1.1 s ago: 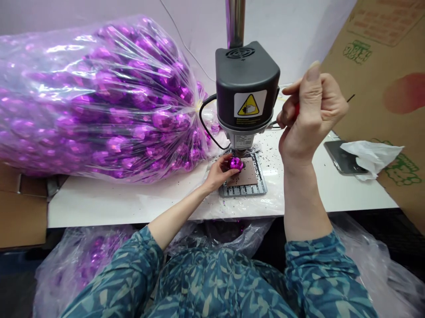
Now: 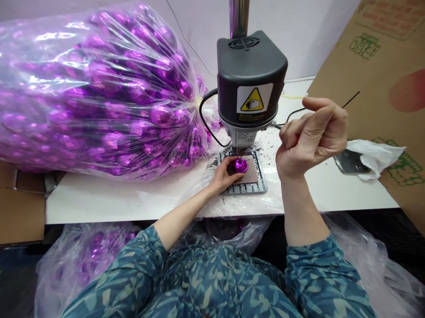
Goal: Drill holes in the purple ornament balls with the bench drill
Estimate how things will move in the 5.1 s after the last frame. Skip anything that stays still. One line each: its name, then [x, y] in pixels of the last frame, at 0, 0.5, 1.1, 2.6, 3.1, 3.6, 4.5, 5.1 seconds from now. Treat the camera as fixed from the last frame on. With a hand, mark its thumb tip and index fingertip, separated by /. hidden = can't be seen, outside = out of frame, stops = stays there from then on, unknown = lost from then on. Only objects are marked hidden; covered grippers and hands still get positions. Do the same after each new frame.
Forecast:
drill feed lever with red grip: [286, 130] [283, 136] [290, 109] [298, 98] [294, 102] [292, 104] [293, 106] [286, 128]
purple ornament ball: hidden hidden hidden hidden [213, 153] [226, 160] [241, 166] [241, 166]
right hand: [331, 107]/[298, 112] [318, 130]/[293, 127] [338, 10]/[292, 69] [323, 36]/[289, 70] [357, 27]/[292, 70] [358, 35]/[291, 72] [356, 43]/[292, 74] [323, 102]/[294, 109]

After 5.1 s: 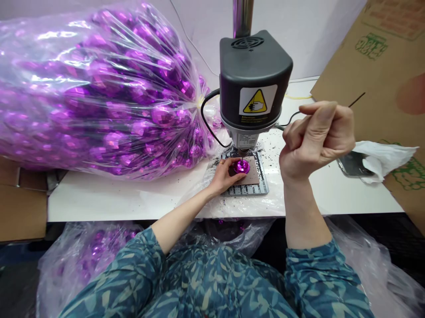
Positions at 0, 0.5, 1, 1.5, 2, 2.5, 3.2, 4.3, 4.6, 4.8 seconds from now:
drill feed lever with red grip: [290, 131] [284, 138] [282, 143] [299, 111] [302, 111] [302, 112] [299, 115] [298, 118] stops
purple ornament ball: [242, 167] [243, 167] [242, 168] [234, 227] hidden hidden hidden hidden hidden hidden
purple ornament ball: hidden hidden hidden hidden hidden hidden [226, 163] [238, 164] [241, 166] [243, 167]
left hand: [245, 174]/[239, 160] [245, 175]/[239, 160] [245, 175]/[239, 160] [237, 242]/[241, 224] [218, 147]/[224, 145] [220, 135]/[222, 136] [220, 153]/[225, 152] [241, 172]/[237, 156] [245, 175]/[241, 160] [247, 177]/[241, 160]
right hand: [329, 104]/[298, 111] [321, 137]/[295, 134] [314, 149]/[292, 146] [334, 55]/[297, 83] [336, 53]/[297, 84] [337, 57]/[298, 85] [337, 63]/[297, 87] [334, 67]/[293, 90] [333, 71]/[294, 90] [334, 74]/[295, 95]

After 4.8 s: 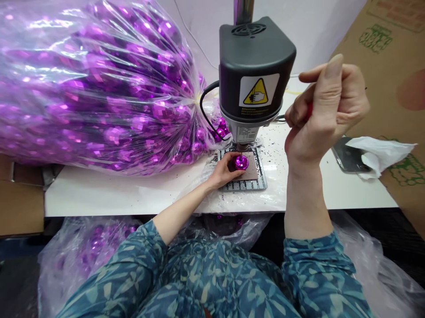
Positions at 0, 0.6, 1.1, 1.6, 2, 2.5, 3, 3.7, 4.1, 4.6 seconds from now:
drill feed lever with red grip: [301, 112] [286, 129] [282, 135] [300, 107] [300, 107] [301, 107] [302, 109] stops
purple ornament ball: [242, 163] [241, 163] [242, 163] [235, 166] [224, 229] hidden hidden hidden hidden hidden
purple ornament ball: hidden hidden hidden hidden hidden hidden [209, 150] [233, 159] [237, 159] [241, 162]
left hand: [246, 172]/[240, 155] [245, 172]/[240, 155] [245, 172]/[240, 155] [242, 173]/[233, 159] [227, 203]/[230, 195] [225, 134]/[228, 133] [215, 152]/[214, 143] [236, 163]/[232, 151] [240, 165]/[234, 152] [244, 171]/[237, 157]
right hand: [339, 62]/[298, 86] [329, 116]/[297, 122] [317, 140]/[294, 137] [361, 38]/[302, 74] [345, 46]/[300, 73] [344, 51]/[299, 77] [345, 52]/[299, 80] [343, 57]/[300, 80] [341, 60]/[300, 83] [351, 61]/[299, 83]

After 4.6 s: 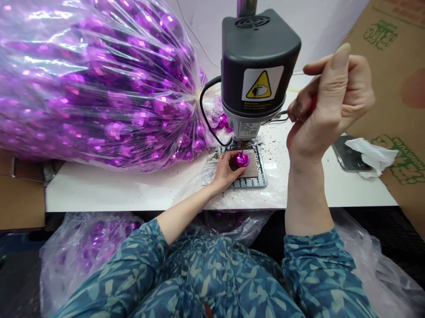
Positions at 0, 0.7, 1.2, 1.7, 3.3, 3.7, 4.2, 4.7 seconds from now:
drill feed lever with red grip: [305, 107] [289, 125] [285, 129] [301, 116] [305, 107] stops
purple ornament ball: hidden hidden hidden hidden hidden [220, 155] [233, 159] [239, 158]
left hand: [245, 168]/[238, 154] [246, 169]/[239, 154] [246, 168]/[239, 153] [244, 168]/[237, 156] [219, 138]/[225, 130] [213, 150]/[217, 146] [236, 158]/[231, 152] [244, 165]/[237, 151]
right hand: [360, 52]/[304, 77] [337, 105]/[302, 117] [326, 127]/[300, 127] [346, 72]/[305, 90] [351, 48]/[308, 77] [347, 51]/[306, 76] [346, 54]/[302, 79] [363, 54]/[305, 81]

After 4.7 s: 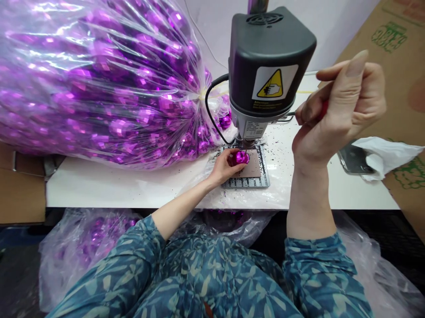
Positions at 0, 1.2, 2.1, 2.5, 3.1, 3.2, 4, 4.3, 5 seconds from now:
drill feed lever with red grip: [314, 110] [310, 97] [296, 127] [292, 131] [316, 101] stops
purple ornament ball: [242, 158] [244, 160] [244, 160] [245, 160] [232, 218] [226, 225] hidden hidden hidden
purple ornament ball: hidden hidden hidden hidden hidden hidden hidden [222, 124] [229, 161]
left hand: [246, 165]/[240, 151] [247, 168]/[245, 153] [248, 168]/[243, 153] [248, 168]/[243, 153] [238, 229]/[233, 213] [230, 236]/[229, 220] unknown
right hand: [384, 55]/[317, 82] outside/[321, 50] [339, 123]/[307, 127] [324, 143]/[299, 140] [365, 33]/[317, 72] [373, 33]/[318, 75] [370, 38]/[314, 75] [370, 41]/[314, 78] [379, 42]/[317, 79]

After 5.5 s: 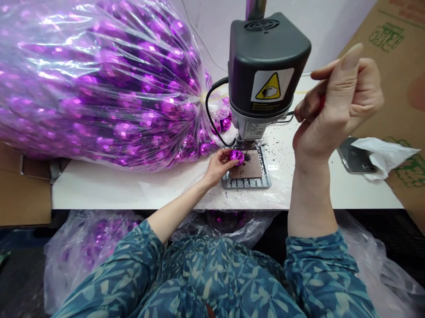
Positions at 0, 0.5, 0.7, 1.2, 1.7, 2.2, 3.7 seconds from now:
drill feed lever with red grip: [312, 107] [313, 107] [312, 112] [296, 127] [292, 130] [313, 104] [314, 106]
purple ornament ball: [236, 157] [245, 160] [246, 161] [246, 161] [246, 161] [240, 167] hidden
left hand: [240, 160]/[232, 151] [249, 168]/[243, 153] [249, 169]/[244, 154] [249, 169]/[243, 154] [249, 169]/[243, 155] [246, 177]/[240, 163] [225, 127]/[227, 125]
right hand: [369, 53]/[312, 83] [361, 55]/[312, 83] [360, 62]/[312, 89] [341, 114]/[308, 124] [326, 139]/[301, 136] [389, 18]/[313, 75] [363, 45]/[310, 79]

